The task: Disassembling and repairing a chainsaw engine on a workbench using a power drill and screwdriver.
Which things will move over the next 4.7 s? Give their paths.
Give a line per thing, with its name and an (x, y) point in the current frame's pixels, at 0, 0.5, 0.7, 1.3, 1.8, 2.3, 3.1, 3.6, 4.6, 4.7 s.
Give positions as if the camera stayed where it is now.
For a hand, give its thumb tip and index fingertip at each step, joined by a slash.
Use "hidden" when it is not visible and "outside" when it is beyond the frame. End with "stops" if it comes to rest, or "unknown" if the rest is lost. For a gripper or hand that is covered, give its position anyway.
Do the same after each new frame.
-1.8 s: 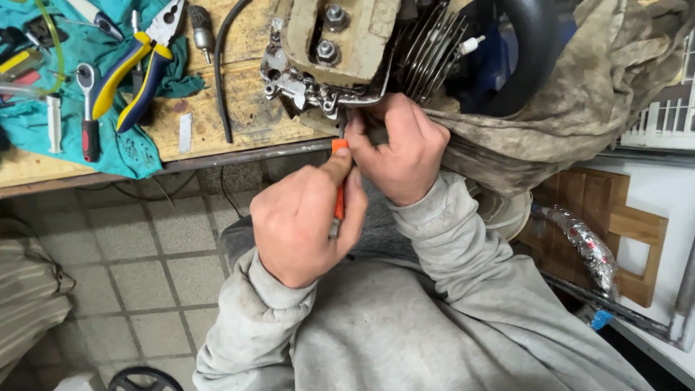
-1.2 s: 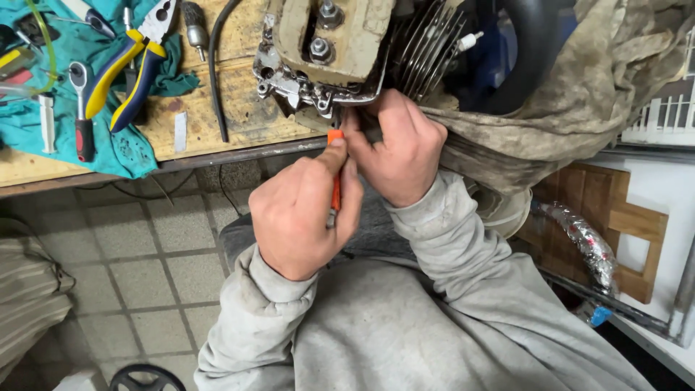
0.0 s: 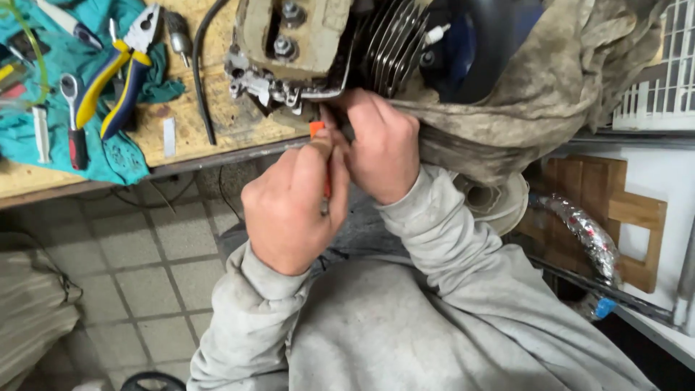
orange-handled flathead screwdriver: (318, 133) (318, 181) (314, 184) (289, 201) (288, 163) (292, 152) (295, 149) (289, 199) (329, 155) (331, 152)
large stained beige rag: (543, 100) (534, 101) (517, 114) (461, 127) (455, 136) (454, 131) (478, 133) (492, 130) (514, 127) (515, 126)
left hand: (330, 149)/(327, 139) (326, 194)/(325, 177) (321, 202)/(318, 183) (306, 218)/(292, 206) (303, 179)/(286, 167) (311, 170)/(291, 156) (313, 170)/(299, 158) (300, 220)/(287, 208) (340, 175)/(333, 161) (342, 172)/(335, 158)
right hand: (328, 114)/(338, 98) (332, 129)/(336, 122) (336, 124)/(341, 120) (344, 109)/(346, 102) (338, 112)/(339, 96) (333, 116)/(337, 100) (338, 116)/(345, 101) (366, 146)/(365, 137) (350, 112)/(356, 103) (349, 112)/(357, 104)

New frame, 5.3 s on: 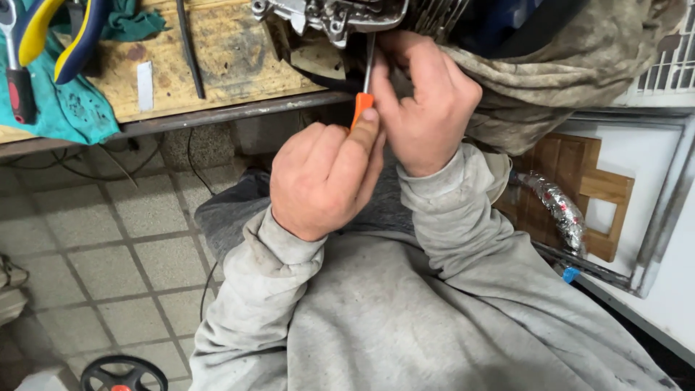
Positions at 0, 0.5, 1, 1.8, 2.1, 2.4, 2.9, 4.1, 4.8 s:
orange-handled flathead screwdriver: (364, 104) (317, 205) (312, 222) (314, 227) (322, 217) (322, 154) (340, 99) (364, 67) (364, 82)
large stained beige rag: (565, 71) (534, 101) (545, 86) (543, 68) (534, 93) (550, 93) (561, 97) (608, 56) (584, 57)
left hand: (372, 127)/(368, 113) (330, 220)/(321, 215) (325, 235)/(314, 232) (326, 242)/(316, 238) (332, 232)/(323, 226) (338, 179)/(325, 167) (350, 122)/(342, 103) (371, 89)/(366, 75) (369, 99)/(368, 81)
right hand: (378, 61)/(387, 44) (382, 74)/(366, 56) (393, 73)/(396, 56) (392, 60)/(393, 53) (373, 72)/(366, 65) (374, 58)/(364, 34) (377, 62)/(371, 46) (381, 54)/(387, 26) (381, 55)/(385, 47)

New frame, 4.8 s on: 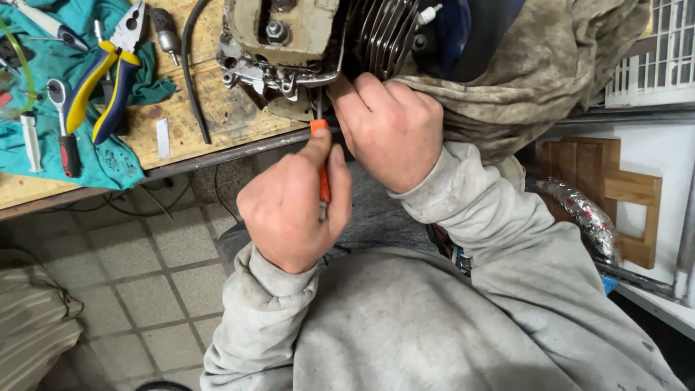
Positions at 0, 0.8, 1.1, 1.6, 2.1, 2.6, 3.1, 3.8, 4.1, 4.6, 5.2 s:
orange-handled flathead screwdriver: (319, 131) (327, 128) (317, 131) (332, 111) (337, 111) (334, 113) (327, 119) (339, 112) (312, 138) (294, 173) (299, 163)
large stained beige rag: (532, 85) (537, 82) (534, 80) (542, 77) (567, 81) (562, 85) (552, 91) (561, 93) (565, 92) (558, 68) (541, 74)
left hand: (328, 144)/(321, 131) (338, 139)/(329, 125) (326, 145)/(315, 133) (347, 127)/(338, 109) (348, 121)/(341, 114) (343, 123)/(336, 115) (335, 132)/(327, 125) (346, 121)/(341, 121) (328, 123)/(322, 122) (296, 187)/(287, 184) (311, 182)/(293, 173)
right hand: (345, 99)/(346, 93) (344, 100)/(345, 87) (345, 96)/(344, 90) (351, 110)/(346, 88) (349, 111)/(351, 94) (345, 116)/(351, 104) (348, 115)/(347, 94) (346, 110)/(352, 88) (348, 103)/(353, 87) (354, 123)/(361, 120) (355, 115)/(355, 106)

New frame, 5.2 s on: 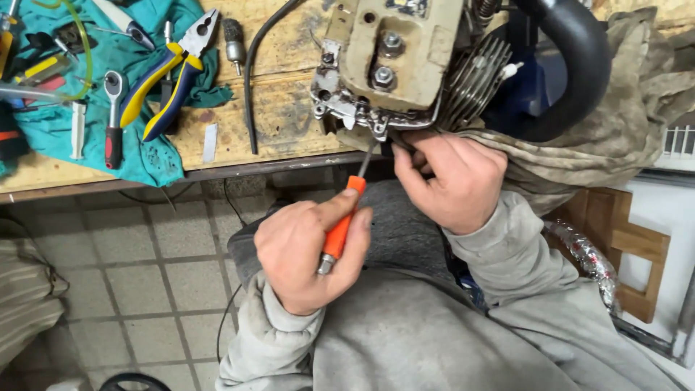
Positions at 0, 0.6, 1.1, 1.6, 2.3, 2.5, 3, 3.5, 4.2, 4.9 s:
orange-handled flathead screwdriver: (354, 188) (352, 196) (364, 160) (371, 156) (307, 263) (299, 287) (304, 305) (346, 238) (370, 179) (374, 191)
large stained beige rag: (603, 136) (576, 149) (576, 156) (588, 154) (555, 167) (545, 166) (533, 169) (537, 171) (543, 172) (543, 173)
left hand: (362, 207)/(350, 197) (361, 218)/(344, 203) (373, 180)/(360, 164) (377, 176)/(372, 165) (307, 282)/(299, 275) (298, 304)/(288, 301) (302, 322)/(295, 323) (345, 258)/(339, 249) (375, 197)/(369, 185) (380, 205)/(374, 195)
right hand: (405, 143)/(408, 136) (407, 135)/(411, 131) (408, 135)/(415, 125) (402, 128)/(413, 126) (388, 157)/(390, 146) (401, 141)/(391, 131) (403, 113)/(397, 118) (407, 127)/(401, 120) (405, 128)/(395, 130) (405, 126)/(392, 133)

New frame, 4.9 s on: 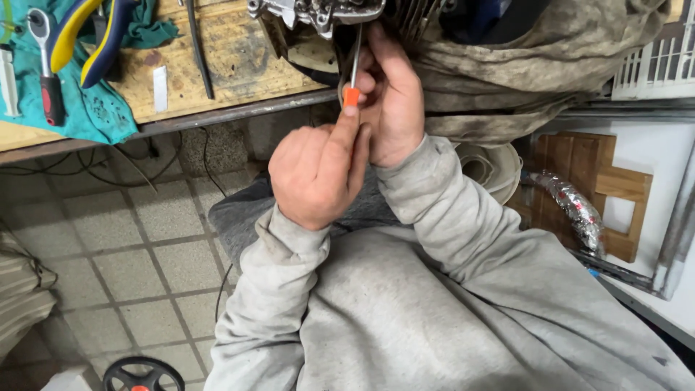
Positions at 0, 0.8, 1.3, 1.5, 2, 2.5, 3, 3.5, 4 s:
orange-handled flathead screwdriver: (351, 99) (363, 88) (364, 90) (365, 89) (363, 94) (360, 91) (359, 98) (354, 114) (359, 95)
left hand: (360, 119)/(351, 101) (379, 104)/(367, 94) (379, 104)/(374, 97) (377, 102)/(369, 96) (375, 111)/(370, 99) (374, 109)/(368, 97) (371, 116)/(366, 104) (365, 130)/(357, 118) (371, 111)/(365, 100)
right hand: (382, 34)/(368, 44) (377, 33)/(359, 41) (372, 35)/(356, 49) (367, 42)/(356, 42) (372, 53)/(362, 36) (365, 48)/(354, 34) (367, 52)/(358, 43) (371, 36)/(354, 34) (373, 34)/(354, 34)

